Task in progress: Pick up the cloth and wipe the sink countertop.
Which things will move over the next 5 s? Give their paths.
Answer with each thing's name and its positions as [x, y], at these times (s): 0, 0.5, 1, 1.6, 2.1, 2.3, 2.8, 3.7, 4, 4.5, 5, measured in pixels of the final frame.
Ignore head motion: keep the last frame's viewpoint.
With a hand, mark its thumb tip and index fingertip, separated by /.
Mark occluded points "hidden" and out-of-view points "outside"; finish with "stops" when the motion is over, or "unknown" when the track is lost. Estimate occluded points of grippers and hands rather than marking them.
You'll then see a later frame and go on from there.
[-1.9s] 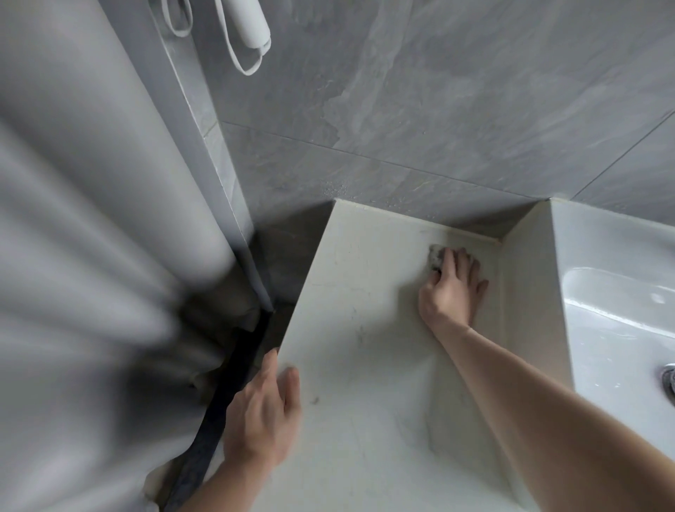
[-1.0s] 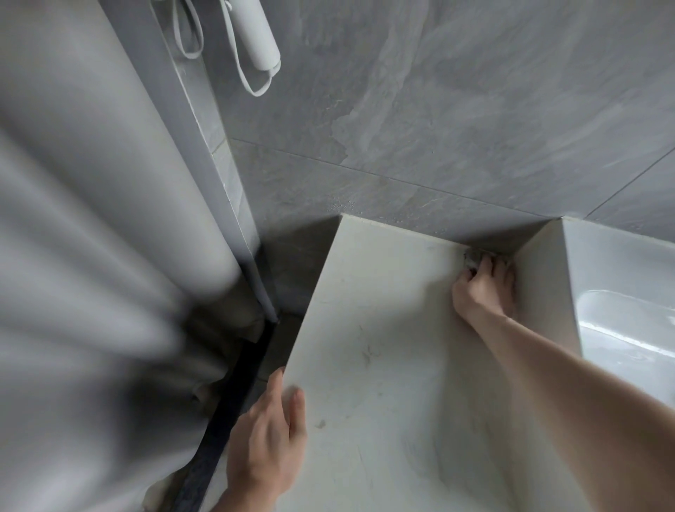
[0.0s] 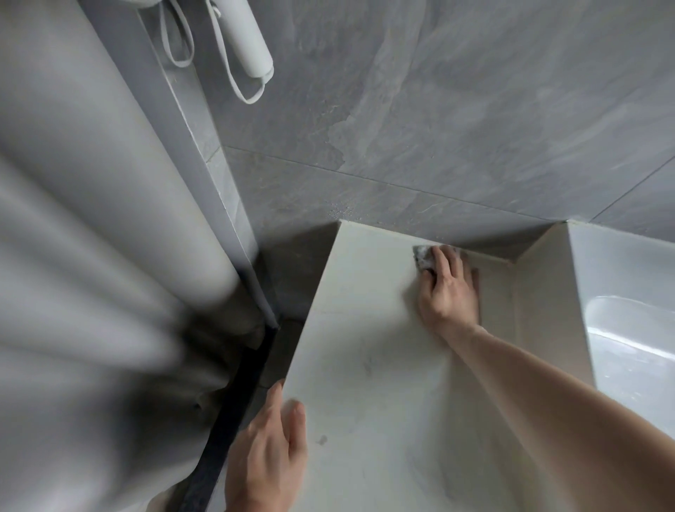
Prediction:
small gray cloth: [429, 258] [393, 254] [346, 301] [339, 273] [403, 301] [471, 273] [418, 375] outside [321, 423] [275, 499] outside
left hand: [303, 403]/[287, 389] [301, 404]/[284, 387] [301, 403]/[283, 375] [299, 406]/[280, 377] [297, 404]/[281, 381] [296, 403]/[279, 378] [295, 404]/[281, 380] [285, 405]/[282, 381] [265, 438]/[278, 412] outside/[249, 474] outside/[254, 510]
right hand: [430, 275]/[437, 255] [383, 272]/[400, 250] [353, 321]/[349, 292] [341, 292]/[339, 264] [413, 321]/[409, 293] [470, 290]/[482, 269] [420, 404]/[427, 363] outside/[390, 493] [326, 457]/[334, 405] outside/[291, 475] outside

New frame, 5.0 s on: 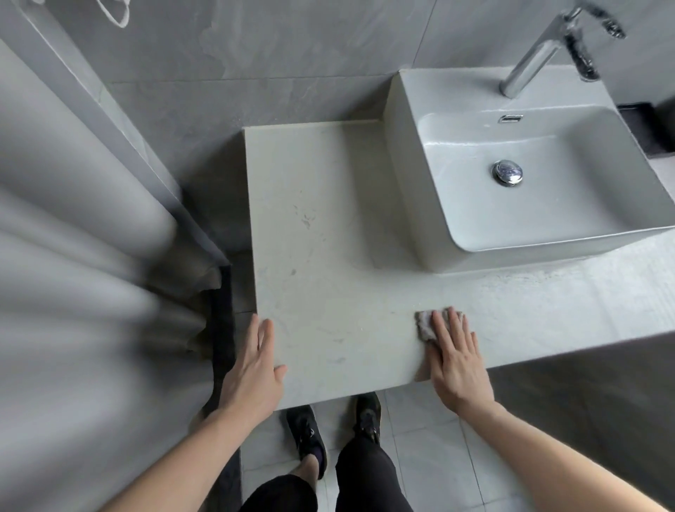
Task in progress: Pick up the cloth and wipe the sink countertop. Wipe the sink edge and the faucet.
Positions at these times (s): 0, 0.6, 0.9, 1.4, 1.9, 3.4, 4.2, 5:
small gray cloth: [430, 324] [365, 307] [429, 298] [467, 298] [502, 292] [396, 95] [404, 79] [426, 138]
left hand: [283, 362]/[266, 316] [293, 371]/[268, 316] [292, 369]/[274, 317] [447, 319]/[434, 288] [486, 303]/[457, 278] [415, 95]/[404, 106] [438, 88]/[412, 98] [463, 137]/[440, 149]
right hand: [434, 345]/[440, 313] [375, 336]/[374, 293] [456, 325]/[440, 283] [483, 317]/[475, 288] [509, 306]/[511, 298] [489, 225]/[478, 207] [488, 233]/[477, 206] [492, 232]/[478, 206]

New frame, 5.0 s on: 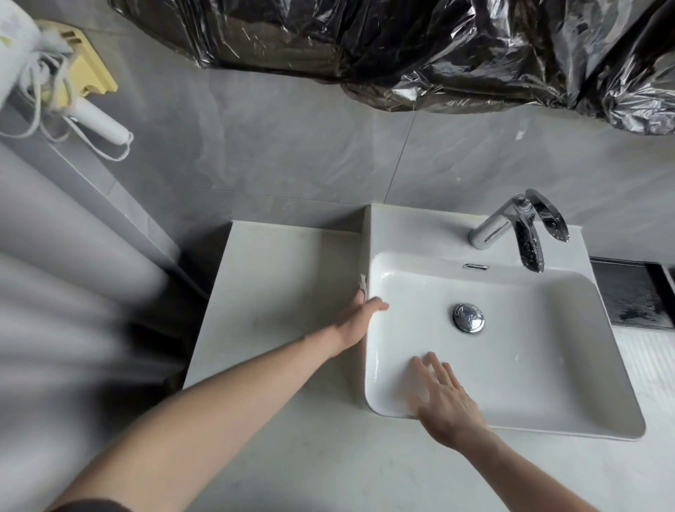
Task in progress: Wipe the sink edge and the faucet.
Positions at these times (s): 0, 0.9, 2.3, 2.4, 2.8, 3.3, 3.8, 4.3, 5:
small gray cloth: [363, 285] [355, 374] [419, 457] [412, 437] [433, 423] [411, 430] [431, 432] [582, 448] [639, 433]
left hand: [390, 299]/[382, 294] [386, 393]/[374, 399] [411, 440]/[414, 457] [396, 449]/[402, 461] [356, 391]/[361, 376] [367, 372]/[366, 347] [368, 372]/[369, 351] [361, 370]/[360, 345] [374, 384]/[352, 344]
right hand: [415, 394]/[414, 357] [421, 396]/[411, 370] [405, 447]/[395, 432] [404, 430]/[394, 417] [418, 432]/[444, 410] [416, 445]/[421, 426] [432, 436]/[444, 426] [580, 449]/[594, 430] [636, 456]/[619, 419]

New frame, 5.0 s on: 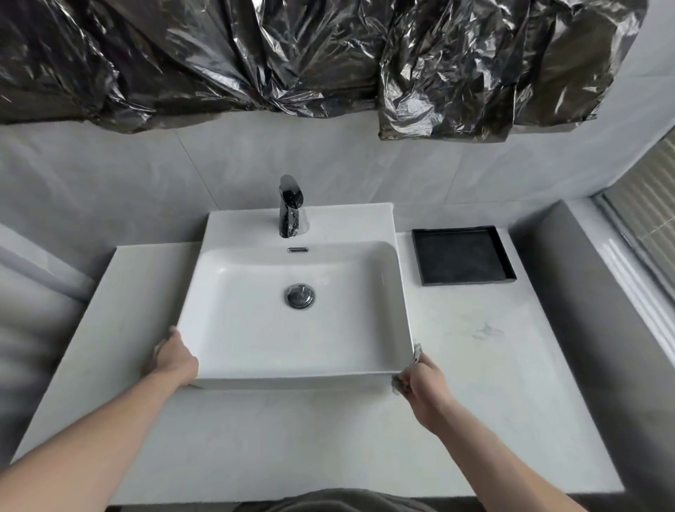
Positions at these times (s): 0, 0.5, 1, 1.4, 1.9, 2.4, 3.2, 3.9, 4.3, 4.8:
small gray cloth: [409, 367] [400, 278] [381, 218] [318, 222] [376, 216] [370, 217] [408, 313] [394, 243] [413, 325] [402, 280]
left hand: [183, 357]/[168, 326] [179, 336]/[177, 333] [177, 313]/[177, 310] [178, 313]/[181, 312] [178, 313]/[181, 310] [179, 316]/[182, 312] [180, 317]/[179, 316] [182, 319]/[184, 315] [181, 328]/[183, 323] [176, 361]/[170, 343]
right hand: [406, 388]/[393, 358] [396, 306]/[396, 278] [387, 247]/[383, 215] [319, 260]/[308, 227] [382, 230]/[383, 211] [370, 239]/[369, 215] [405, 321]/[396, 312] [393, 236]/[385, 240] [410, 328]/[413, 315] [392, 289]/[395, 275]

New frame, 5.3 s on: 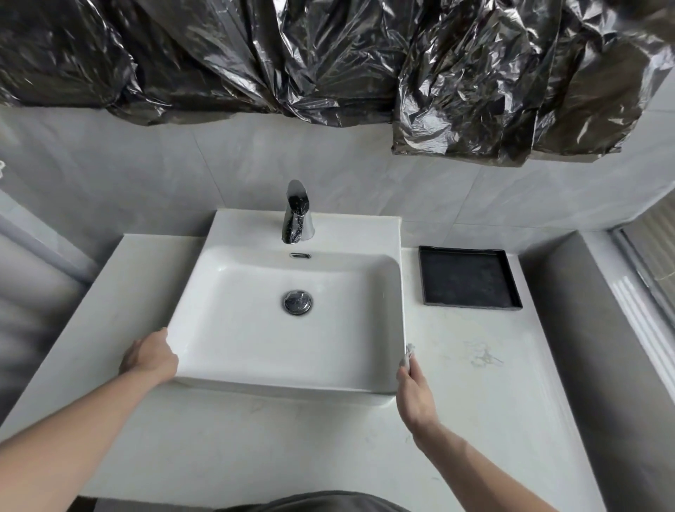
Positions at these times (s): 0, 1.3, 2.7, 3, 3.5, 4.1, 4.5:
small gray cloth: [408, 355] [328, 358] [212, 288] [189, 343] [225, 237] [219, 236] [259, 264]
left hand: [165, 356]/[167, 335] [148, 358]/[172, 342] [176, 321]/[193, 306] [174, 322]/[196, 304] [172, 319]/[188, 295] [173, 323]/[194, 305] [177, 322]/[193, 298]
right hand: [405, 362]/[409, 348] [331, 375]/[329, 356] [220, 313]/[205, 278] [203, 351]/[183, 341] [229, 249]/[223, 223] [225, 275]/[213, 242] [254, 274]/[251, 270]

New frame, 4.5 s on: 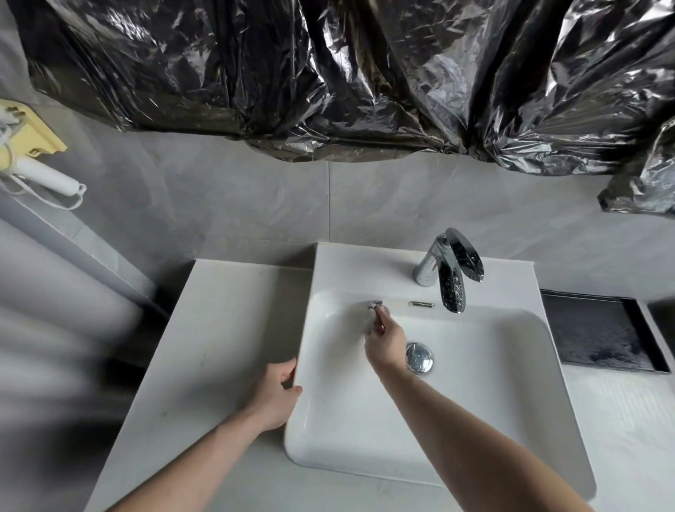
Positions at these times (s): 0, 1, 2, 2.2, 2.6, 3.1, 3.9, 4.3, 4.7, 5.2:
small gray cloth: [374, 314] [471, 301] [528, 346] [527, 384] [515, 470] [309, 458] [482, 249] [444, 244] [460, 276] [437, 264]
left hand: [299, 391]/[307, 356] [296, 392]/[316, 361] [296, 391]/[302, 358] [296, 393]/[303, 359] [295, 390]/[300, 362] [277, 419]/[292, 401] [292, 393]/[311, 365] [290, 391]/[296, 354] stops
right hand: [371, 326]/[365, 320] [473, 292]/[468, 293] [532, 368]/[507, 352] [536, 413]/[508, 377] [543, 485]/[521, 478] [327, 479]/[310, 452] [493, 272]/[479, 230] [454, 254]/[442, 225] [480, 324]/[457, 280] [442, 302]/[430, 259]

